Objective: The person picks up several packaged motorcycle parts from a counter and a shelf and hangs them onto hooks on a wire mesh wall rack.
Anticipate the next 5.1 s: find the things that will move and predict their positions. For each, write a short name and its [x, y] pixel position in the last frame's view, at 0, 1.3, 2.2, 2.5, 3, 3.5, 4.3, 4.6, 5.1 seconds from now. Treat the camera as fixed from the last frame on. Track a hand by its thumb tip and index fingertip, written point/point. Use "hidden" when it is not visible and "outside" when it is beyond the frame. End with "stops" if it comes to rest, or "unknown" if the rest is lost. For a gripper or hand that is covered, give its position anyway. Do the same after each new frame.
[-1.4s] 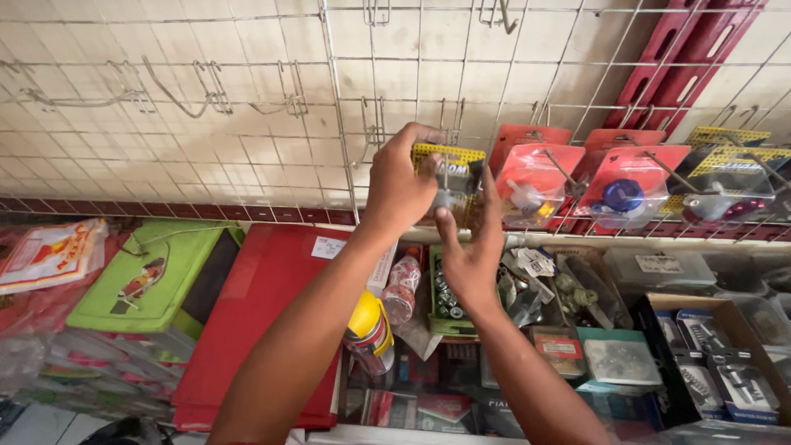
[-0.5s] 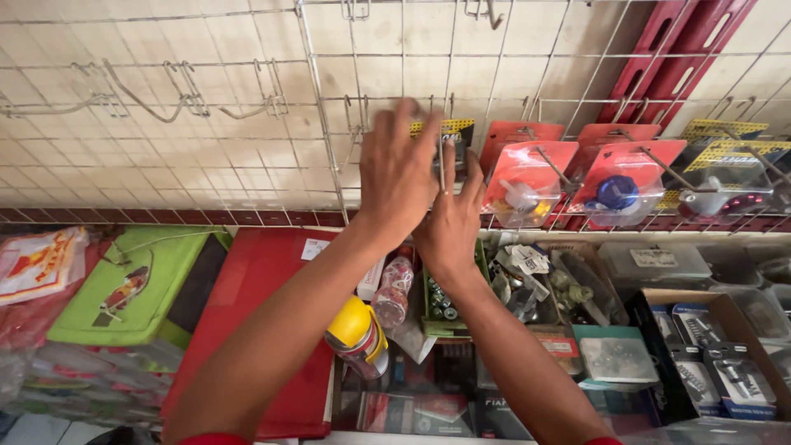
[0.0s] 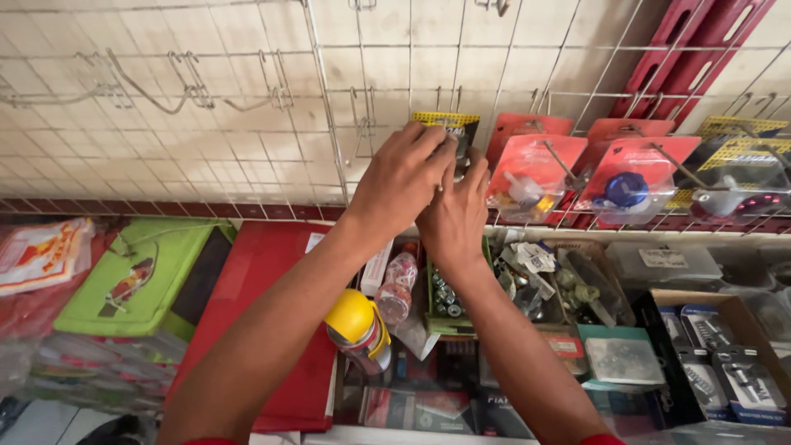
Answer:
yellow and black ANOM blister pack: [450, 141] [442, 111] stops
left hand: [437, 173]/[451, 141] [381, 347]/[344, 307] outside unknown
right hand: [427, 191]/[451, 140] [412, 340]/[399, 300] outside unknown

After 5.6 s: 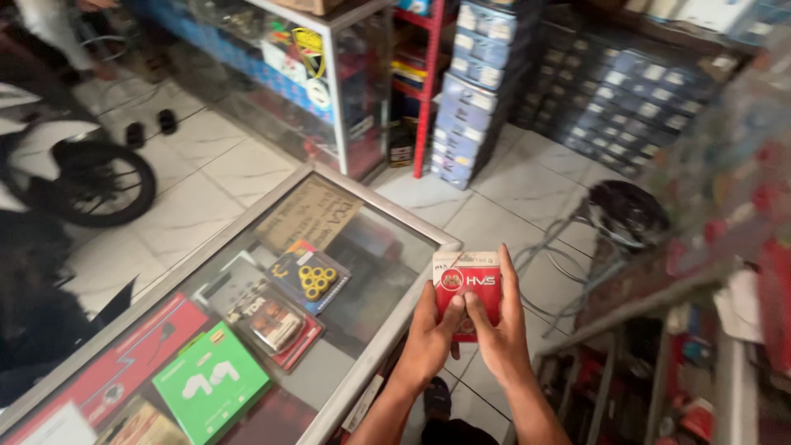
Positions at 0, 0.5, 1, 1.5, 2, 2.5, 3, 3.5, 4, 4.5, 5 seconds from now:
red HVS roller pack: [467, 294] [558, 343] [759, 409] outside outside outside outside outside hidden outside hidden
left hand: [458, 295]/[459, 289] [544, 334]/[547, 332] [752, 398]/[742, 389] outside outside outside outside unknown
right hand: [468, 292]/[502, 248] [580, 344]/[607, 304] [785, 419]/[774, 400] outside outside outside outside outside unknown

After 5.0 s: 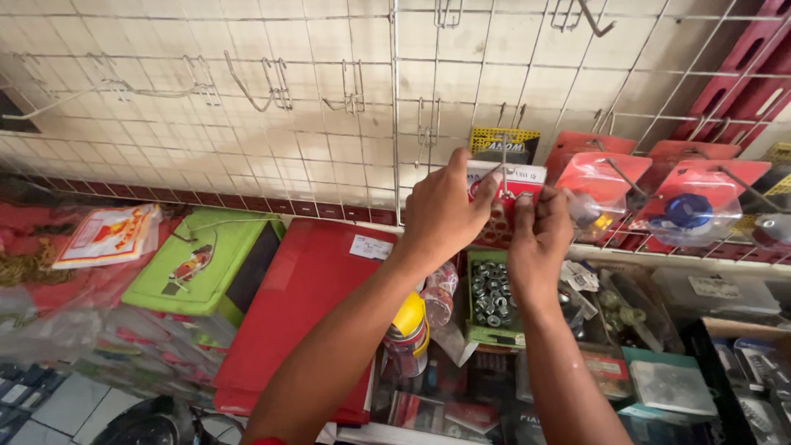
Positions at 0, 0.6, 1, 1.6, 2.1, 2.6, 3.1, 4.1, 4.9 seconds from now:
red HVS roller pack: [504, 203] [455, 235] [426, 207] [419, 200] [429, 162] [432, 150] [427, 155] [427, 155] hidden
left hand: [499, 175]/[468, 157] [439, 193]/[436, 199] [409, 162]/[407, 163] [407, 158]/[412, 157] [419, 130]/[401, 129] [422, 131]/[386, 127] [388, 175]/[361, 153] [301, 308]/[189, 304] outside
right hand: [524, 194]/[522, 190] [485, 231]/[489, 216] [451, 198]/[449, 187] [444, 188]/[442, 181] [432, 204]/[455, 154] [427, 208]/[424, 161] [416, 224]/[414, 171] [434, 357]/[421, 303] outside

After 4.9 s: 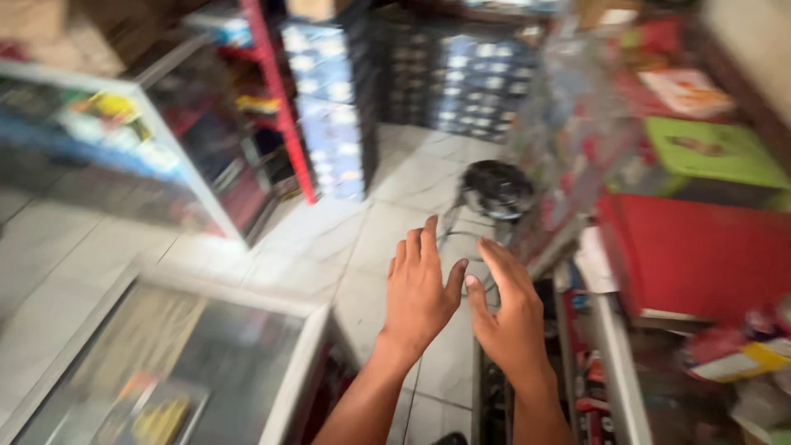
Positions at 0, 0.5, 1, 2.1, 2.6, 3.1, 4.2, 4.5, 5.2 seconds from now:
beige blister pack with orange rollers: hidden outside outside outside outside [285, 384] [542, 278] [614, 242] [657, 198]
left hand: [462, 265]/[431, 216] [337, 345]/[284, 315] outside outside outside [308, 398]/[281, 385] [525, 312]/[517, 291] [584, 277]/[578, 259] [631, 226]/[625, 216]
right hand: [472, 277]/[482, 241] [345, 347]/[338, 310] outside/[183, 416] outside outside [321, 401]/[305, 373] [544, 309]/[537, 282] [606, 275]/[602, 252] [648, 226]/[652, 214]

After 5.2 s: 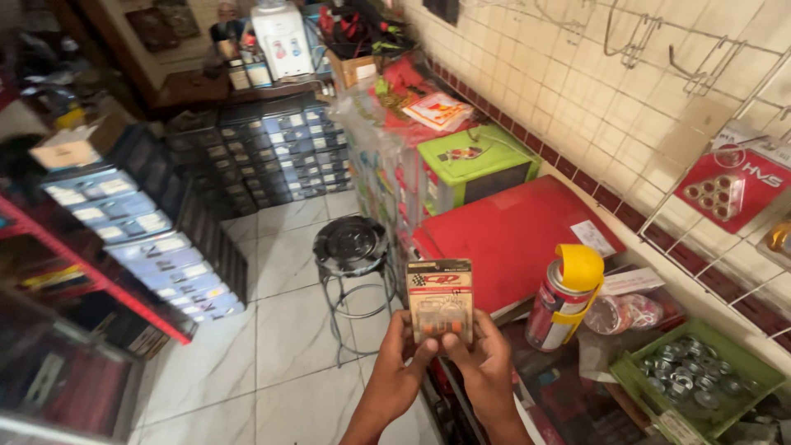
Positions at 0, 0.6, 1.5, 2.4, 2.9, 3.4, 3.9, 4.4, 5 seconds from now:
beige blister pack with orange rollers: [440, 304] [430, 249] [497, 200] [615, 63] [615, 66] [612, 67] [608, 76] [606, 77] [612, 100]
left hand: [435, 337]/[429, 321] [420, 279]/[420, 266] [468, 218]/[475, 202] [648, 16]/[660, 10] [657, 18]/[664, 24] [648, 9]/[660, 21] [645, 8]/[665, 18] [647, 11]/[637, 32] [660, 49]/[656, 63]
right hand: [448, 333]/[450, 309] [429, 276]/[440, 257] [487, 231]/[537, 214] [599, 74]/[656, 53] [602, 69]/[658, 53] [604, 72]/[659, 63] [603, 69]/[651, 67] [598, 73]/[657, 63] [598, 103]/[644, 77]

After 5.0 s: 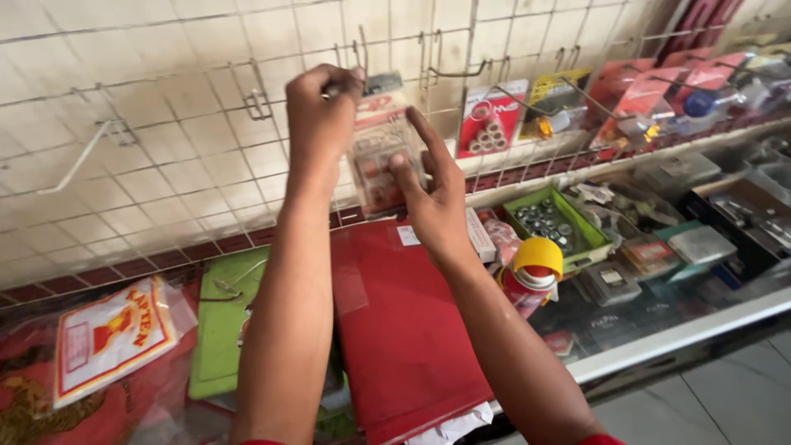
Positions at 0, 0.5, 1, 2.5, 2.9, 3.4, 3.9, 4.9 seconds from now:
beige blister pack with orange rollers: [383, 145] [369, 122] [367, 114] [362, 113] [326, 137] [314, 158] [375, 118] [413, 91]
left hand: [360, 73]/[363, 87] [350, 106]/[350, 80] [357, 110]/[361, 92] [360, 133]/[345, 90] [325, 150]/[315, 143] [312, 142]/[312, 145] [379, 137]/[349, 93] [501, 105]/[479, 62]
right hand: [395, 157]/[412, 106] [380, 156]/[396, 101] [366, 168]/[385, 107] [636, 136]/[678, 101] [667, 151]/[704, 105] [767, 125]/outside [707, 125]/[740, 103] [482, 146]/[541, 80]

